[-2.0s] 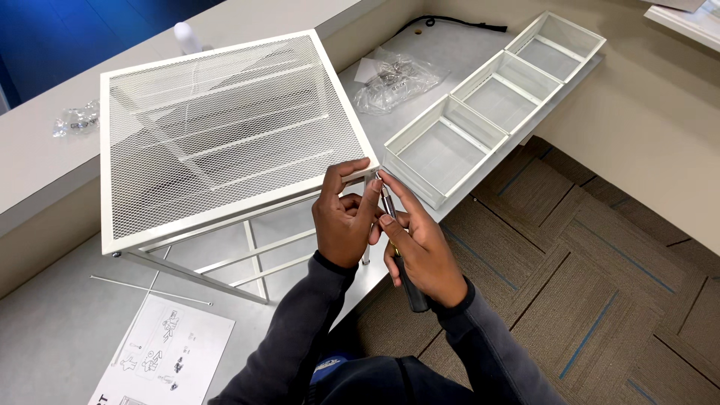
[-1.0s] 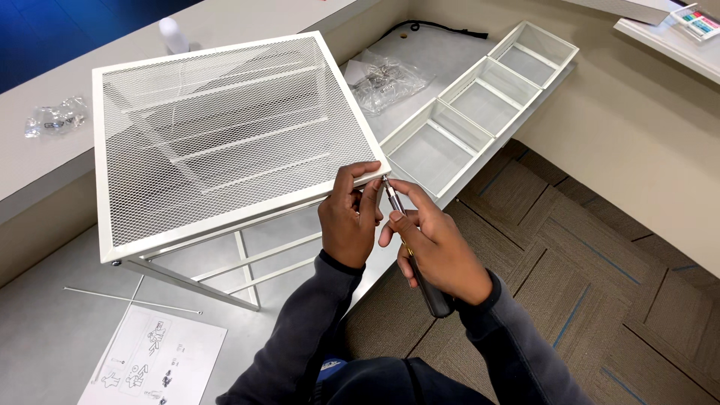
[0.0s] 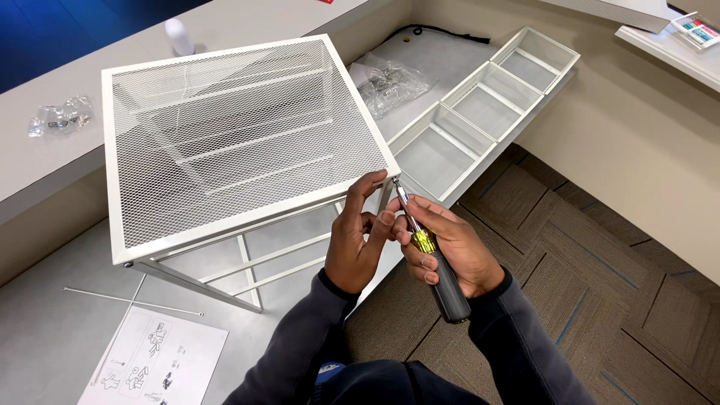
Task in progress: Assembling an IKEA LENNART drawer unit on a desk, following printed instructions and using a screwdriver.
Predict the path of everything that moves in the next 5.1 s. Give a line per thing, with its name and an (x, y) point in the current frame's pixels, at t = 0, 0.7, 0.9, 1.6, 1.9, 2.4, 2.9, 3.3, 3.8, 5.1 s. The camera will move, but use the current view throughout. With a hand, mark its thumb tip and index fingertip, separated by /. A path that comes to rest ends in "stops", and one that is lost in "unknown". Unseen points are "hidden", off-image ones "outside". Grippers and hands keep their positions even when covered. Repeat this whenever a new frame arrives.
black and yellow screwdriver: (426, 247) (438, 230) (435, 223) (440, 184) (439, 173) (438, 163) (445, 200) (441, 211) (437, 219) (445, 223)
white mesh-top drawer unit frame: (242, 175) (249, 162) (249, 162) (249, 162) (249, 162) (243, 149) (242, 165) stops
left hand: (385, 209)/(381, 175) (433, 271)/(440, 281) (448, 265)/(452, 282) (454, 224)/(448, 233) (433, 195)/(445, 219) (385, 140)/(393, 135) (385, 169)/(400, 168) (387, 175)/(402, 171) (383, 169)/(405, 177) (389, 178)/(407, 185)
right hand: (411, 204)/(391, 207) (419, 187)/(397, 191) (418, 177)/(394, 184) (458, 198)/(448, 174) (455, 202)/(453, 173) (444, 189)/(467, 173) (466, 226)/(472, 217) (464, 234)/(447, 226) (450, 240)/(442, 235) (450, 244)/(461, 241)

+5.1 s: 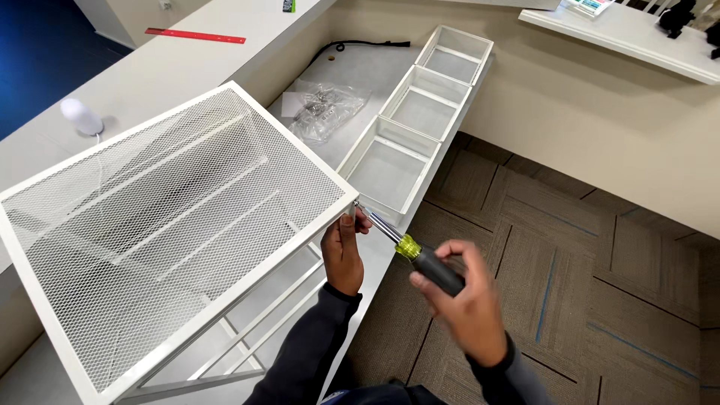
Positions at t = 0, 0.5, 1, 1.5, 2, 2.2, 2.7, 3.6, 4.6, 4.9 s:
black and yellow screwdriver: (413, 251) (417, 254) (418, 258) (417, 261) (419, 268) (418, 266) (420, 265) (420, 267) (421, 284) (423, 285)
white mesh-top drawer unit frame: (182, 254) (182, 257) (181, 261) (176, 263) (174, 265) (173, 265) (175, 265) (175, 267) (179, 284) (177, 285)
left hand: (346, 219)/(366, 218) (350, 223)/(371, 222) (352, 225)/(372, 226) (353, 227)/(373, 228) (354, 229)/(374, 230) (354, 230)/(374, 232) (354, 231)/(374, 233) (356, 234)/(376, 236) (359, 244)/(380, 243) (358, 243)/(379, 241)
right hand: (423, 272)/(433, 265) (428, 278)/(430, 260) (424, 284)/(436, 262) (433, 278)/(432, 269) (440, 271)/(418, 276) (419, 296)/(432, 272) (438, 285)/(428, 278) (427, 293)/(426, 275) (414, 319)/(425, 269) (439, 289)/(408, 272)

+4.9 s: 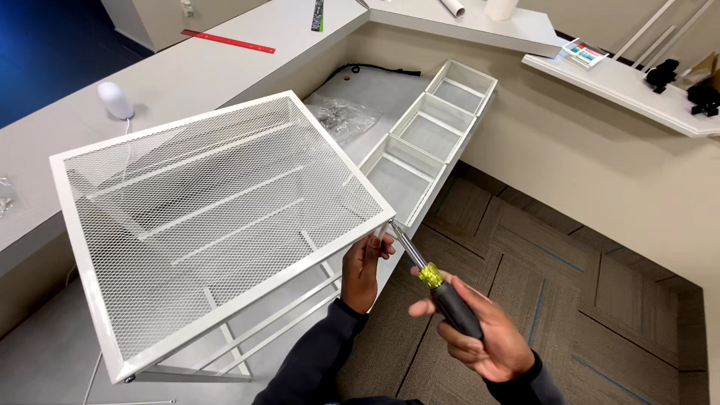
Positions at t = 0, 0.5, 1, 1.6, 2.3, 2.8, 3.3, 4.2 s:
black and yellow screwdriver: (435, 281) (433, 280) (425, 285) (432, 286) (427, 291) (433, 287) (429, 290) (445, 333)
white mesh-top drawer unit frame: (217, 250) (217, 250) (215, 250) (218, 251) (218, 250) (218, 250) (223, 251) (193, 235)
left hand: (374, 239)/(391, 241) (374, 241)/(392, 243) (371, 243)/(389, 243) (373, 245)/(391, 245) (370, 249)/(388, 246) (372, 248)/(389, 246) (384, 258)/(376, 233) (245, 229)/(238, 221)
right hand: (451, 285)/(420, 270) (447, 296)/(437, 277) (430, 308)/(425, 276) (452, 288)/(429, 279) (435, 303)/(425, 285) (447, 294)/(422, 277) (423, 310)/(423, 263) (445, 339)/(429, 316)

